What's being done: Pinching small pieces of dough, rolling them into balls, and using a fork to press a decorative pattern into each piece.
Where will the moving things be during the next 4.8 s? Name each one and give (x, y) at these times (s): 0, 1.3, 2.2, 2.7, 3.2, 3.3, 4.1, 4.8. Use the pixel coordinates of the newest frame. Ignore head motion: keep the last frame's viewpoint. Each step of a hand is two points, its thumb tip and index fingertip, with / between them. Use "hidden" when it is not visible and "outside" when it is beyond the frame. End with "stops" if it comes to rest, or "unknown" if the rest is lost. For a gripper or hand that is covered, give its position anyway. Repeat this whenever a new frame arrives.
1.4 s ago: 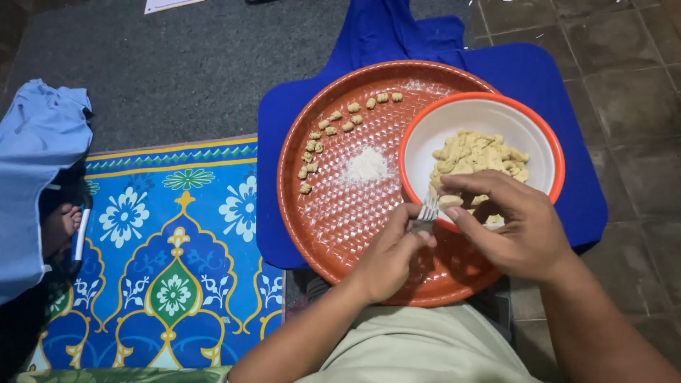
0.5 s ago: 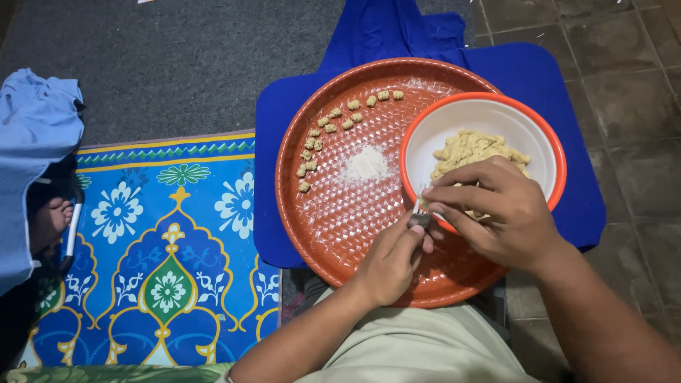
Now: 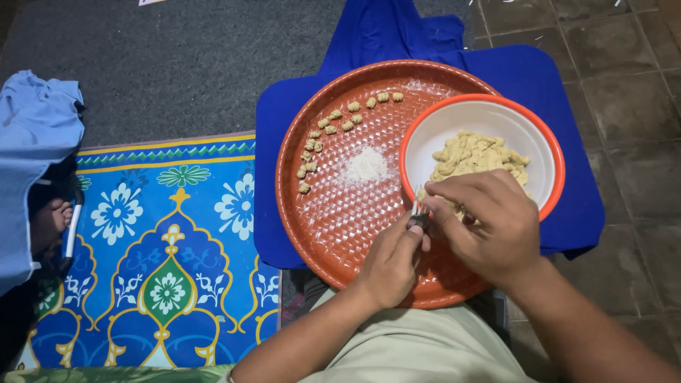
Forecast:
metal fork: (417, 221) (396, 211) (415, 235) (413, 235) (411, 236) (411, 235) (414, 233) (403, 242)
small dough piece: (422, 195) (394, 184) (410, 215) (414, 222) (412, 217) (412, 217) (410, 209) (407, 209)
left hand: (413, 231)/(426, 246) (408, 228)/(414, 230) (402, 222)/(429, 261) (415, 235)/(431, 262) (396, 211)/(423, 264) (397, 215)/(423, 269) (400, 219)/(424, 261) (399, 243)/(413, 226)
right hand: (430, 202)/(434, 189) (402, 222)/(397, 183) (420, 212)/(408, 210) (419, 211)/(414, 191) (416, 205)/(396, 199) (416, 206)/(396, 206) (428, 190)/(397, 197) (402, 229)/(403, 181)

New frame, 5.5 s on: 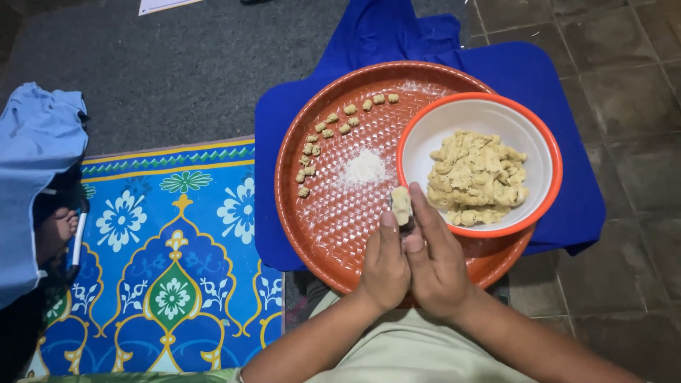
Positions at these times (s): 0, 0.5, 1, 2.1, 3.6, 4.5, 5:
metal fork: (405, 227) (405, 228) hidden (391, 211) (395, 233) (391, 218) (382, 221)
small dough piece: (401, 205) (399, 204) (396, 199) (387, 188) (389, 211) (397, 200) (386, 201)
left hand: (393, 223)/(423, 236) (393, 222)/(416, 241) (390, 220)/(424, 237) (378, 214)/(414, 197) (377, 214)/(407, 241) (371, 234)/(425, 208) (369, 230)/(413, 208)
right hand: (409, 241)/(413, 192) (409, 233)/(408, 193) (408, 235)/(406, 182) (395, 220)/(388, 178) (400, 245)/(392, 198) (390, 213)/(391, 171) (387, 221)/(382, 169)

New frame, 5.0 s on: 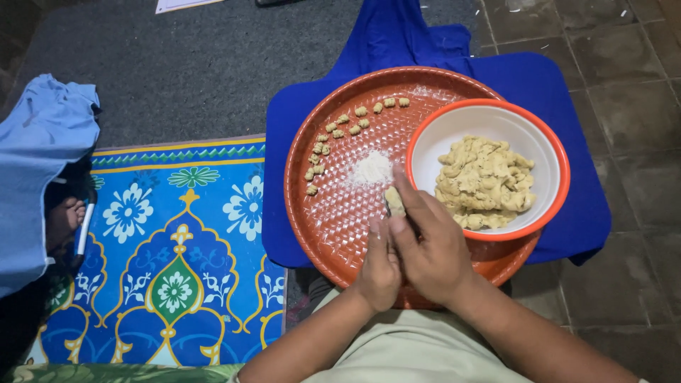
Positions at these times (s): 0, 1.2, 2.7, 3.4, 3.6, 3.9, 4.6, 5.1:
metal fork: (389, 221) hidden (409, 247) (394, 216) (392, 218) (399, 233) (404, 244) (402, 248)
small dough piece: (395, 201) hidden (404, 214) (389, 188) (389, 188) (399, 203) (403, 207) (401, 214)
left hand: (377, 229)/(421, 210) (379, 229)/(418, 199) (402, 235)/(424, 250) (379, 195)/(412, 208) (367, 195)/(406, 205) (373, 207)/(415, 226) (376, 230)/(419, 258) (379, 235)/(420, 263)
right hand: (396, 219)/(394, 168) (395, 244)/(399, 197) (413, 256)/(409, 208) (418, 213)/(405, 164) (409, 217)/(396, 173) (398, 228)/(390, 181) (410, 244)/(397, 213) (415, 239)/(397, 228)

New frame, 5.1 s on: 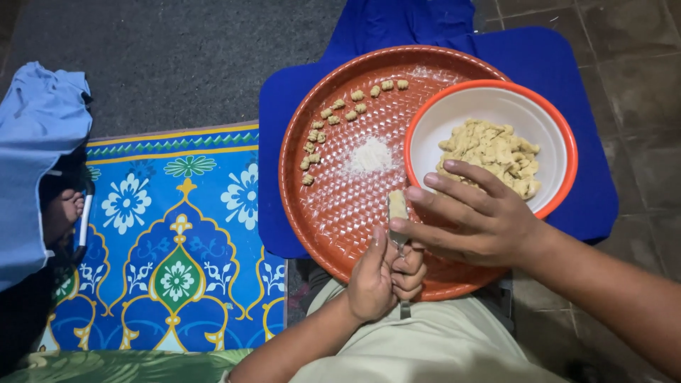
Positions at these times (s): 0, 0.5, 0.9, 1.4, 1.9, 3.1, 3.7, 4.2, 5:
metal fork: (400, 240) (402, 242) (407, 252) (407, 256) hidden (394, 233) (396, 237) (407, 238) (413, 244)
small dough piece: (398, 205) (398, 211) (402, 218) (399, 225) (392, 215) (389, 199) (390, 204) (406, 212) (415, 209)
left hand: (376, 227)/(419, 256) (373, 227)/(418, 264) (399, 240)/(442, 245) (400, 248)/(414, 282) (393, 233)/(411, 264) (358, 219)/(421, 217) (359, 219)/(424, 220) (371, 219)/(440, 237) (373, 231)/(399, 281)
right hand: (413, 231)/(393, 222) (412, 245)/(406, 201) (411, 264)/(410, 209) (397, 275)/(405, 208) (387, 260)/(393, 193) (399, 249)/(387, 210) (411, 254)/(398, 213) (399, 245)/(400, 174) (404, 227)/(403, 205)

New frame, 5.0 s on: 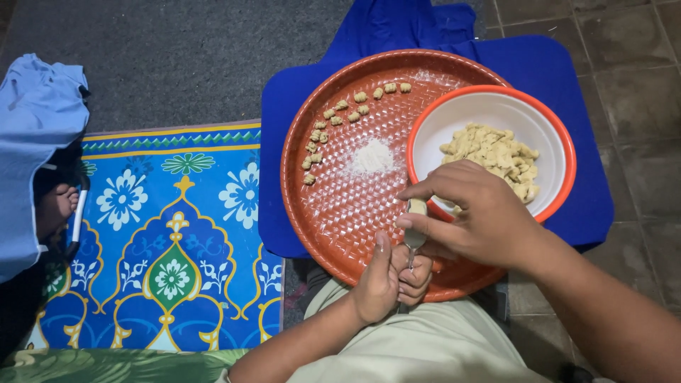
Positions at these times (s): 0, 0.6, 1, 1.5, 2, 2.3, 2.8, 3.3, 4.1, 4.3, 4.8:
metal fork: (413, 244) (412, 244) (411, 244) (411, 244) (413, 245) (414, 245) (414, 246) (414, 247) (356, 201) (356, 200) (349, 204)
small dough piece: (417, 207) (411, 205) (412, 201) (413, 205) (414, 202) (419, 200) (417, 198) (417, 196) (403, 205) stops
left hand: (374, 229)/(399, 279) (373, 233)/(398, 280) (374, 233)/(398, 279) (375, 233)/(414, 275) (379, 234)/(433, 262) (379, 235)/(434, 253) (378, 236)/(433, 253) (378, 237)/(451, 260) (389, 215)/(399, 197) (394, 217)/(402, 194) (395, 221)/(398, 207)
right hand: (406, 226)/(405, 203) (406, 223)/(412, 206) (407, 224)/(418, 205) (417, 213)/(424, 198) (417, 214)/(420, 196) (421, 209)/(420, 192) (422, 217)/(415, 190) (422, 210)/(415, 201) (414, 222)/(407, 197) (415, 225)/(410, 202) (415, 226)/(403, 197)

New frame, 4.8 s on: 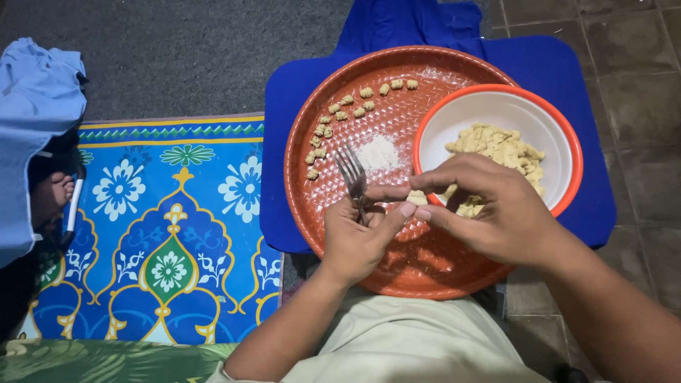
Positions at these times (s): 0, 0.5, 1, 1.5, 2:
metal fork: (358, 194) (335, 192) (364, 205) stops
small dough piece: (417, 198) (402, 164) hidden hidden hidden
left hand: (404, 211)/(406, 198) (366, 201)/(374, 199) (376, 204)/(392, 214) (380, 208)/(394, 216) (381, 208)/(395, 216)
right hand: (425, 216)/(415, 186) (405, 173)/(407, 161) (350, 127)/(349, 123) (344, 123)/(347, 120) (350, 128)/(346, 125)

